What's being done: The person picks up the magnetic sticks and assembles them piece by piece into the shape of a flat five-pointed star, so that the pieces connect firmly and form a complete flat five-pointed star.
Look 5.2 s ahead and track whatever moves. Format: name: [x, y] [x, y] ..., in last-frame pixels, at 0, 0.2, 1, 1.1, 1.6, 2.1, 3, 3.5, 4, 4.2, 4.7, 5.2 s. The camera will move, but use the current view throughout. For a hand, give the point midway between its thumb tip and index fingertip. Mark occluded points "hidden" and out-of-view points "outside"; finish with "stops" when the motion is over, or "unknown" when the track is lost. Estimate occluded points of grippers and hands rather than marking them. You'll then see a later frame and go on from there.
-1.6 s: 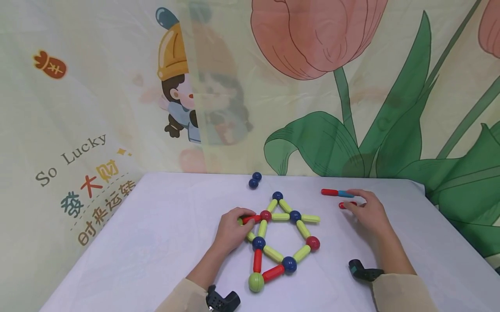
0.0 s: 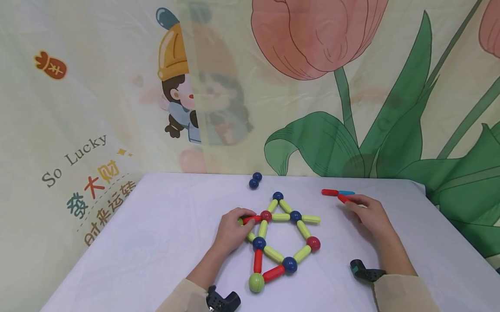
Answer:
red magnetic stick: [345, 200] [341, 202] [330, 216] [329, 218] [327, 227] [325, 235] [324, 235] [322, 233] [321, 231] stops
right hand: [345, 201] [341, 202] [328, 217] [327, 220] [325, 228] [325, 234] [325, 231] [322, 226] [322, 222] [322, 219] [316, 199] [290, 180]

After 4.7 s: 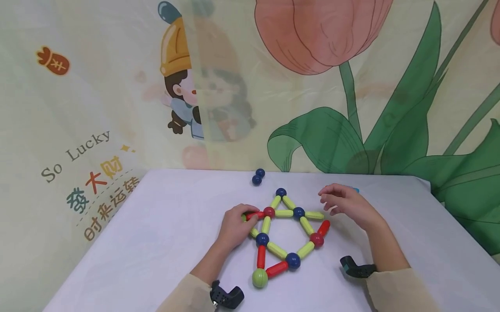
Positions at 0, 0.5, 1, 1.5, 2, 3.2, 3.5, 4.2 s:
dark blue magnetic ball: [256, 180] [256, 180] [256, 180] [256, 180] [257, 180] [270, 175] [273, 171] [288, 176]
right hand: [320, 196] [294, 177] [263, 180] [257, 181] [257, 182] [267, 174] [271, 170] [286, 174]

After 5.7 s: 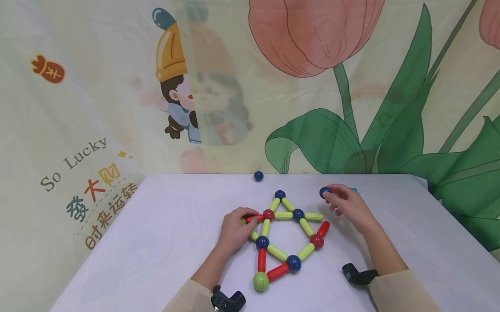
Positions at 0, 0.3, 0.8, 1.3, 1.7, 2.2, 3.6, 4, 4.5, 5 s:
magnetic stick and ball star frame: [284, 237] [283, 238] [284, 237] [284, 237] [284, 237] [289, 233] [292, 232] stops
dark blue magnetic ball: [325, 192] [331, 204] [331, 212] [332, 215] [329, 218] [326, 210] [292, 197] stops
right hand: [324, 191] [328, 203] [327, 214] [328, 217] [329, 216] [327, 211] [315, 214] stops

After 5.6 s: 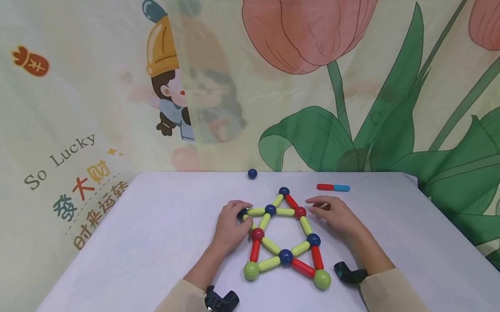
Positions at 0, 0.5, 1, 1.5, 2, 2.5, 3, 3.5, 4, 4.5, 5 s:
red magnetic stick: [325, 187] [325, 187] [327, 189] [327, 193] [323, 201] [319, 206] [319, 210] [316, 213] [313, 218] [314, 220] [314, 222]
right hand: [308, 207] [325, 190] [324, 191] [323, 196] [319, 205] [316, 211] [315, 216] [312, 218] [308, 225] unknown

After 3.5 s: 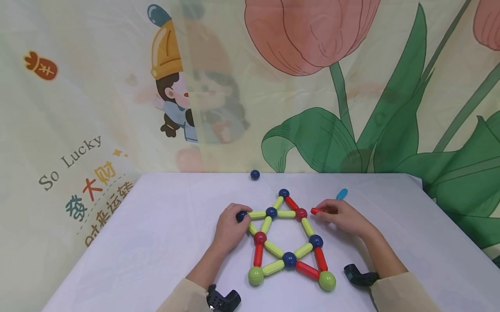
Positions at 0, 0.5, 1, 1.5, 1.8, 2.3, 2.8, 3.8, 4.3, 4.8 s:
light blue magnetic stick: [342, 194] [342, 194] [342, 194] [342, 194] [342, 194] [342, 194] [340, 199] [345, 201] [347, 205] [349, 206]

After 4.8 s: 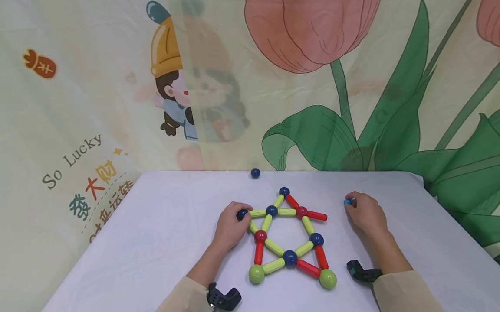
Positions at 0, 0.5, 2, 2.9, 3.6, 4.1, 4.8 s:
light blue magnetic stick: [349, 202] [349, 202] [335, 209] [330, 230] [326, 229] stops
right hand: [347, 204] [344, 203] [329, 210] [326, 233] [329, 222] [327, 199] [289, 171]

